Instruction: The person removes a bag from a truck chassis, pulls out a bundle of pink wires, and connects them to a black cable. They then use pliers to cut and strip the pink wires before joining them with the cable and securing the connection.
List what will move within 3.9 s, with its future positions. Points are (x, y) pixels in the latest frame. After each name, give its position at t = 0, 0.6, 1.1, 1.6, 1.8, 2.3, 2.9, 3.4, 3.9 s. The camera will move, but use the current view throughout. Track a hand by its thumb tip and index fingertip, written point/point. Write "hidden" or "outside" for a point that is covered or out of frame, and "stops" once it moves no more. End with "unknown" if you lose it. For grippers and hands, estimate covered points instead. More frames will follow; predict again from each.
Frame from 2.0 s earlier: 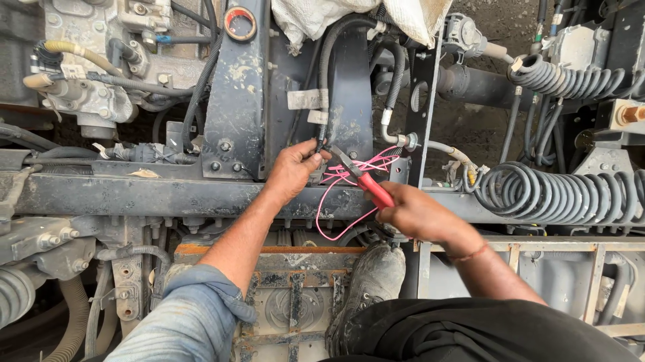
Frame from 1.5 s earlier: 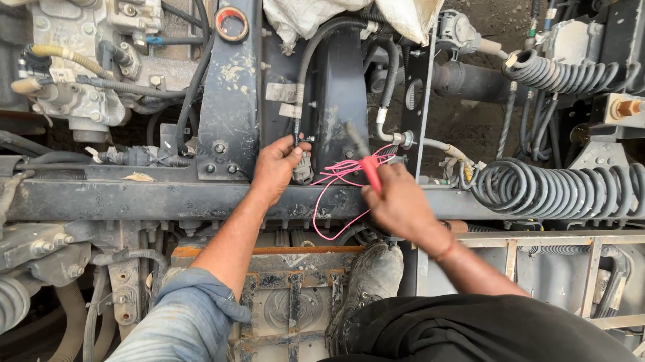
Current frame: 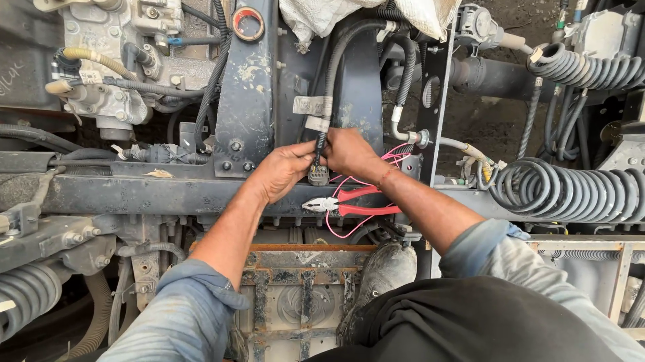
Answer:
black corrugated cable with connector: (331, 84) (333, 81) (336, 87) (338, 87) (332, 81) (336, 89) (358, 96) (345, 90) (347, 92)
left hand: (314, 164)/(326, 141) (313, 153)/(313, 151) (338, 172)/(336, 175) (323, 158)/(323, 147) (331, 160)/(340, 149) (327, 154)/(323, 146) (329, 172)/(333, 159) (322, 165)/(314, 163) (324, 191)/(312, 204)
right hand: (324, 145)/(329, 143) (316, 139)/(320, 142) (323, 152)/(335, 154) (332, 160)/(337, 162) (337, 150)/(342, 148) (331, 160)/(337, 159) (347, 156)/(336, 143) (325, 145)/(324, 133) (335, 168)/(339, 166)

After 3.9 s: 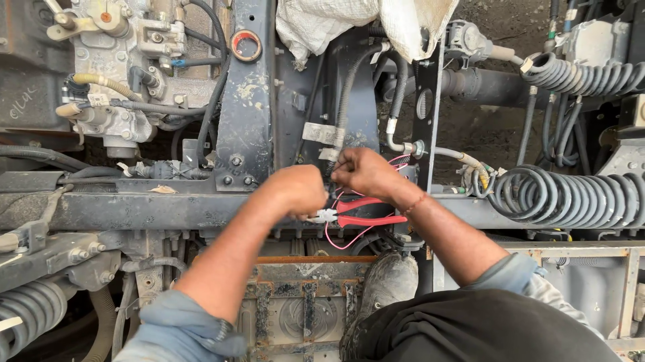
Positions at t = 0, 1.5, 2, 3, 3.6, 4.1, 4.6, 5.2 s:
black corrugated cable with connector: (344, 106) (329, 106) (335, 104) (334, 103) (329, 103) (312, 97) (327, 100) (341, 102)
strip of black tape: hidden hidden hidden hidden hidden (315, 159) (332, 165) (350, 184)
left hand: (323, 201)/(312, 214) (313, 172)/(310, 165) (330, 197)/(324, 196) (317, 169)/(325, 161) (319, 179)/(308, 180) (324, 216)/(316, 211) (318, 169)/(322, 164) (333, 182)/(323, 175)
right hand: (334, 179)/(338, 177) (335, 148)/(337, 150) (326, 145)/(334, 161) (336, 162)/(342, 159) (314, 158)/(326, 169) (328, 175)/(333, 175) (345, 167)/(356, 166) (325, 155)/(330, 149)

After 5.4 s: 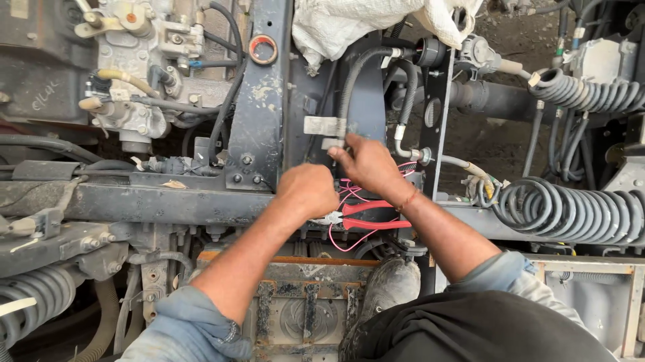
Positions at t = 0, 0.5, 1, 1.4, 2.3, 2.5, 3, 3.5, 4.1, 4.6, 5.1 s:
strip of black tape: (362, 194) (378, 211) hidden hidden hidden (341, 170) hidden hidden (379, 219) (390, 213) hidden
left hand: (331, 190)/(320, 188) (356, 214)/(342, 230) (332, 158)/(336, 157) (331, 183)/(334, 166) (359, 214)/(350, 212) (313, 172)/(300, 169) (332, 194)/(348, 176) (335, 181)/(333, 172) (371, 226)/(374, 210) (336, 184)/(333, 159) (333, 188)/(337, 178)
right hand: (330, 152)/(348, 151) (342, 177)/(342, 165) (350, 154)/(354, 150) (358, 152)/(350, 124) (346, 184)/(346, 186) (352, 173)/(352, 178) (345, 136)/(362, 134) (337, 163)/(339, 168) (350, 183)/(344, 174) (353, 162)/(355, 156) (360, 134)/(354, 125)

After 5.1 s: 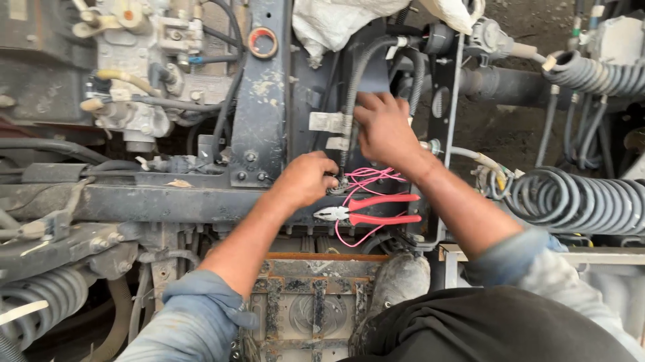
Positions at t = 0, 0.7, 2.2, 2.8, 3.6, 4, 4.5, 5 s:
left hand: (334, 183)/(338, 173) (354, 214)/(349, 224) (319, 173)/(319, 171) (362, 218)/(353, 221) (336, 179)/(345, 164) (320, 170)/(318, 163) (399, 261)/(381, 263) (339, 166)/(340, 157)
right hand: (359, 128)/(352, 118) (333, 168)/(350, 178) (335, 135)/(348, 134) (337, 168)/(345, 158) (353, 135)/(352, 126) (337, 141)/(348, 148) (343, 171)/(347, 164) (354, 166)/(352, 164)

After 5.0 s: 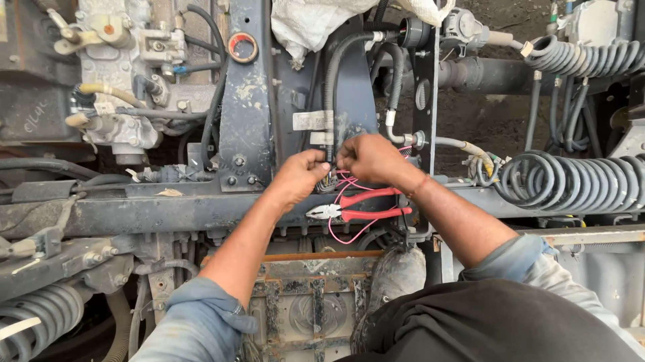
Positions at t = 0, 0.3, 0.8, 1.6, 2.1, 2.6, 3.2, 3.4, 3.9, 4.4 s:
black corrugated cable with connector: (329, 98) (345, 102) (334, 99) (331, 96) (339, 99) (335, 98) (334, 97) (333, 94) (336, 101) (339, 101)
strip of black tape: (402, 213) (377, 194) (379, 196) (382, 199) (398, 190) (395, 195) (391, 201) (389, 202) (382, 203) (377, 195)
left hand: (327, 164)/(328, 156) (330, 175)/(339, 162) (321, 169)/(320, 164) (331, 174)/(322, 152) (323, 178)/(338, 157) (325, 172)/(317, 170) (372, 243)/(367, 240) (333, 174)/(322, 165) (325, 172)/(330, 154) (327, 176)/(321, 166)
right hand: (342, 163)/(340, 162) (347, 140)/(351, 133) (323, 141)/(339, 150) (341, 165)/(337, 155) (342, 128)/(348, 119) (324, 148)/(340, 155) (343, 166)/(339, 158) (343, 164)/(339, 152) (338, 151)/(344, 144) (333, 165)/(318, 151)

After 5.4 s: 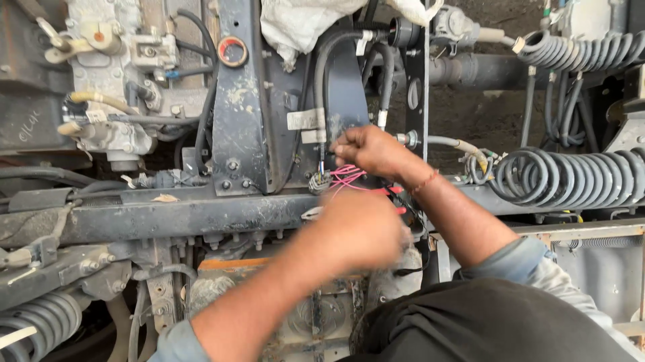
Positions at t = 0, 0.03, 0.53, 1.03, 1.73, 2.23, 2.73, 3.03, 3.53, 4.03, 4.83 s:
black corrugated cable with connector: (319, 97) (319, 97) (331, 105) (313, 104) (329, 105) (322, 105) (323, 108) (317, 106) (323, 107) (320, 104) (327, 108)
strip of black tape: (405, 270) (401, 259) (377, 204) (339, 108) (358, 164) (370, 199) (335, 170) (344, 136) (309, 158) (328, 155) (345, 144)
left hand: (383, 252)/(373, 249) (367, 237)/(359, 235) (323, 172)/(332, 158) (307, 169)/(302, 162) (380, 249)/(357, 239) (324, 161)/(327, 160) (313, 171)/(324, 161) (303, 164)/(297, 148) (302, 178)/(295, 162) (323, 145)/(299, 166) (318, 166)/(330, 156)
right hand: (340, 152)/(336, 151) (340, 152)/(337, 152) (331, 162)/(341, 163) (374, 90)/(376, 77) (329, 169)/(332, 173) (334, 165)/(336, 170) (341, 176)/(347, 170) (382, 104)/(394, 73) (317, 185)/(313, 162) (341, 154)/(335, 162) (357, 139)/(353, 138)

